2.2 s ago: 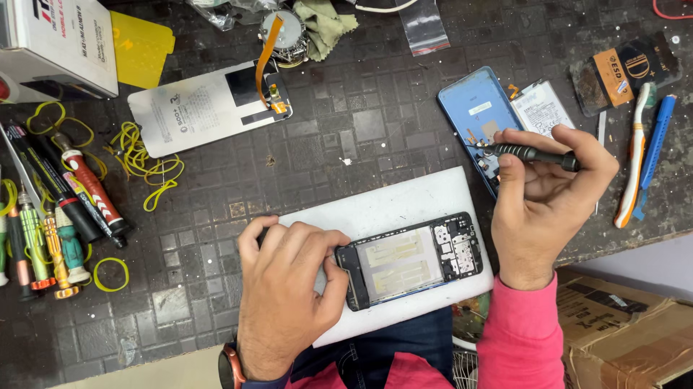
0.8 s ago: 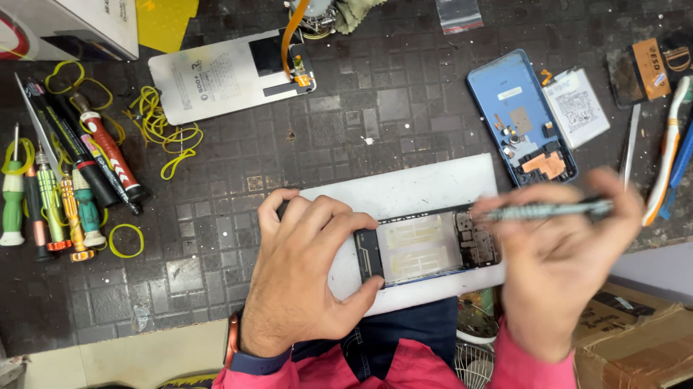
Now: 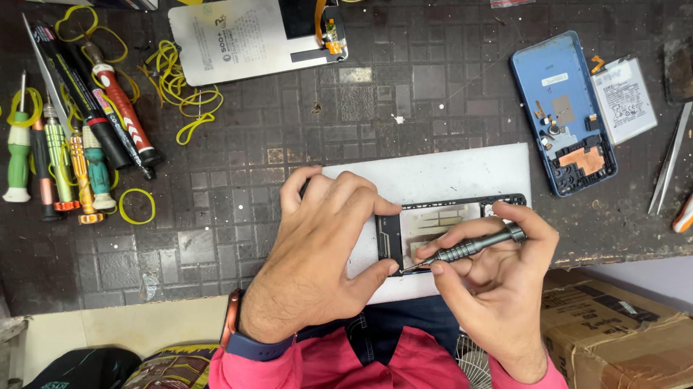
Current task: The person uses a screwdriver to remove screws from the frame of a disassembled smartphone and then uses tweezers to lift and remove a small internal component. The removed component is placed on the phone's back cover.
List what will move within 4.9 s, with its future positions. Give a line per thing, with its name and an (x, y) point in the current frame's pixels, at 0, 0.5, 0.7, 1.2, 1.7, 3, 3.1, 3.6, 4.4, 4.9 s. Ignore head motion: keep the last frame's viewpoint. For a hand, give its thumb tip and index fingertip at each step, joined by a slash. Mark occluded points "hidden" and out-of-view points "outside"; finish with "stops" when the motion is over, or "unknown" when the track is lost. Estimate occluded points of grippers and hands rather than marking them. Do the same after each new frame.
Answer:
dark grey metal precision screwdriver: (468, 247) (468, 249) (468, 249) (469, 249) (470, 248) (473, 254) (474, 258) (472, 256) (473, 255) (472, 262)
right hand: (439, 267)/(498, 204) (438, 269)/(496, 208) (438, 268)/(496, 208) (439, 268)/(498, 209) (439, 267)/(498, 207) (438, 267)/(507, 219) (436, 268)/(506, 221) (436, 269)/(505, 222) (437, 269)/(508, 214) (434, 271)/(510, 226)

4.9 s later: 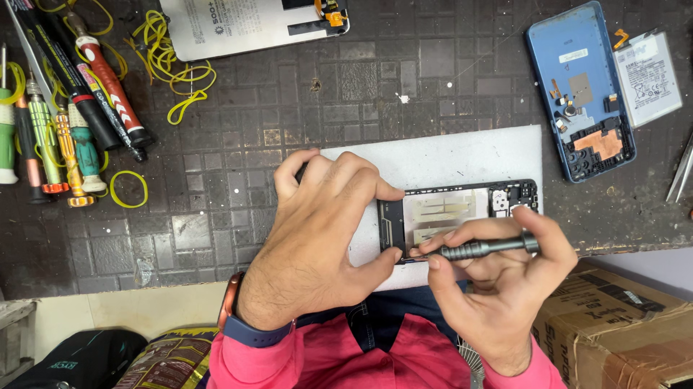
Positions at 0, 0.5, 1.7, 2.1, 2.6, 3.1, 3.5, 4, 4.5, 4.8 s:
dark grey metal precision screwdriver: (476, 249) (475, 260) (431, 293) (428, 294) (425, 293) (430, 288) (435, 290) (429, 294) (431, 290) (426, 305)
right hand: (436, 257)/(519, 211) (436, 257)/(523, 227) (429, 295)/(424, 287) (434, 303)/(428, 284) (427, 292)/(433, 283) (431, 293)/(425, 286) (448, 299)/(448, 291) (424, 294)/(428, 282) (407, 301)/(423, 295) (401, 296)/(406, 304)

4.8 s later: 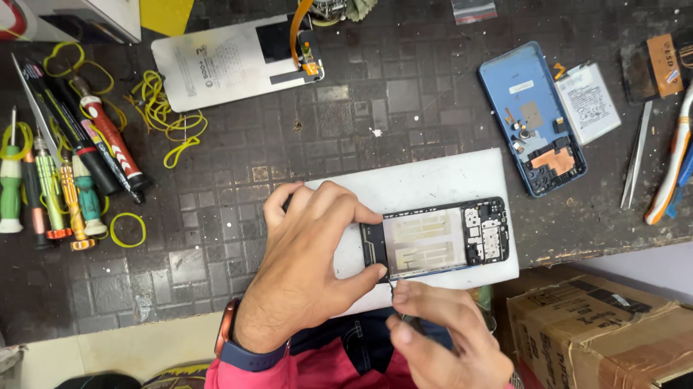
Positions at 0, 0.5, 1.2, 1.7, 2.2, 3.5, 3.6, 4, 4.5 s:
dark grey metal precision screwdriver: (410, 320) (410, 307) (408, 309) (611, 226) (639, 105) (504, 191) (450, 204) (429, 201) (430, 201)
left hand: (380, 274)/(372, 220) (382, 275)/(373, 223) (383, 276)/(371, 225) (380, 276)/(368, 229) (380, 275)/(369, 235) (394, 270)/(360, 223) (389, 262)/(357, 223) (370, 234)/(353, 228) (364, 234)/(352, 229)
right hand: (388, 314)/(391, 319) (394, 315)/(393, 309) (384, 318)/(389, 311) (573, 227)/outside (602, 126)/outside (493, 198)/(582, 133) (439, 213)/(509, 141) (415, 211)/(469, 147) (413, 212)/(471, 147)

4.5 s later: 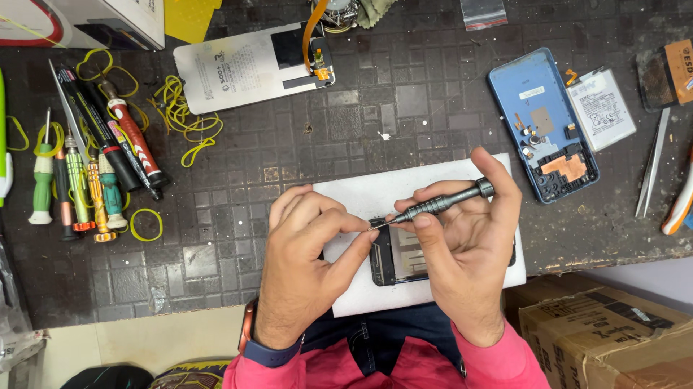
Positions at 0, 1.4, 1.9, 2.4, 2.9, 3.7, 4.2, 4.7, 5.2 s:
dark grey metal precision screwdriver: (436, 204) (437, 202) (440, 204) (442, 211) (408, 257) (376, 274) (375, 273) (388, 273) (397, 268)
left hand: (371, 235)/(359, 230) (372, 235)/(362, 230) (373, 236)/(363, 230) (373, 242)/(363, 216) (358, 227)/(362, 214) (368, 235)/(358, 214) stops
right hand: (420, 215)/(478, 152) (421, 212)/(479, 151) (419, 213)/(482, 155) (422, 220)/(496, 176) (397, 272)/(447, 234) (392, 312)/(376, 287) (414, 328)/(385, 286) (390, 284)/(391, 282) (396, 275)/(400, 278)

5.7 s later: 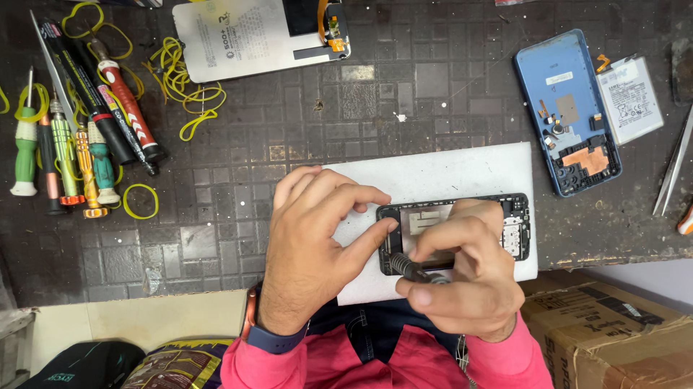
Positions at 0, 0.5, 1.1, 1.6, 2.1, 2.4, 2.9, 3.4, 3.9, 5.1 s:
dark grey metal precision screwdriver: (413, 272) (417, 268) (420, 274) (414, 272) (412, 281) (421, 270) (403, 284) (688, 164) (669, 79) outside
right hand: (390, 279)/(408, 289) (406, 286)/(414, 292) (382, 292)/(396, 296) (379, 285)/(395, 290) (375, 286)/(397, 303) (378, 274)/(411, 277) (382, 301)/(385, 301) (610, 167)/outside (631, 113)/outside (677, 122)/outside

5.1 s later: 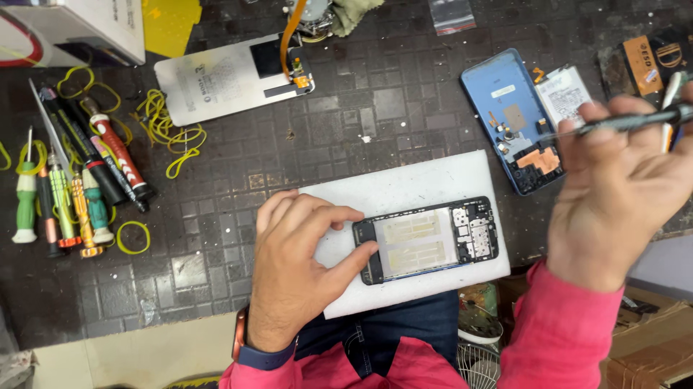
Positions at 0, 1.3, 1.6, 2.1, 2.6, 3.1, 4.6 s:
dark grey metal precision screwdriver: (620, 123) (412, 194) (412, 197) (386, 240) (382, 249) (380, 241) (378, 248)
right hand: (593, 127)/(658, 102) (388, 208)/(443, 152) (386, 214)/(444, 157) (369, 239)/(390, 223) (368, 254)/(363, 252) (394, 238)/(377, 233) (381, 244)/(378, 244)

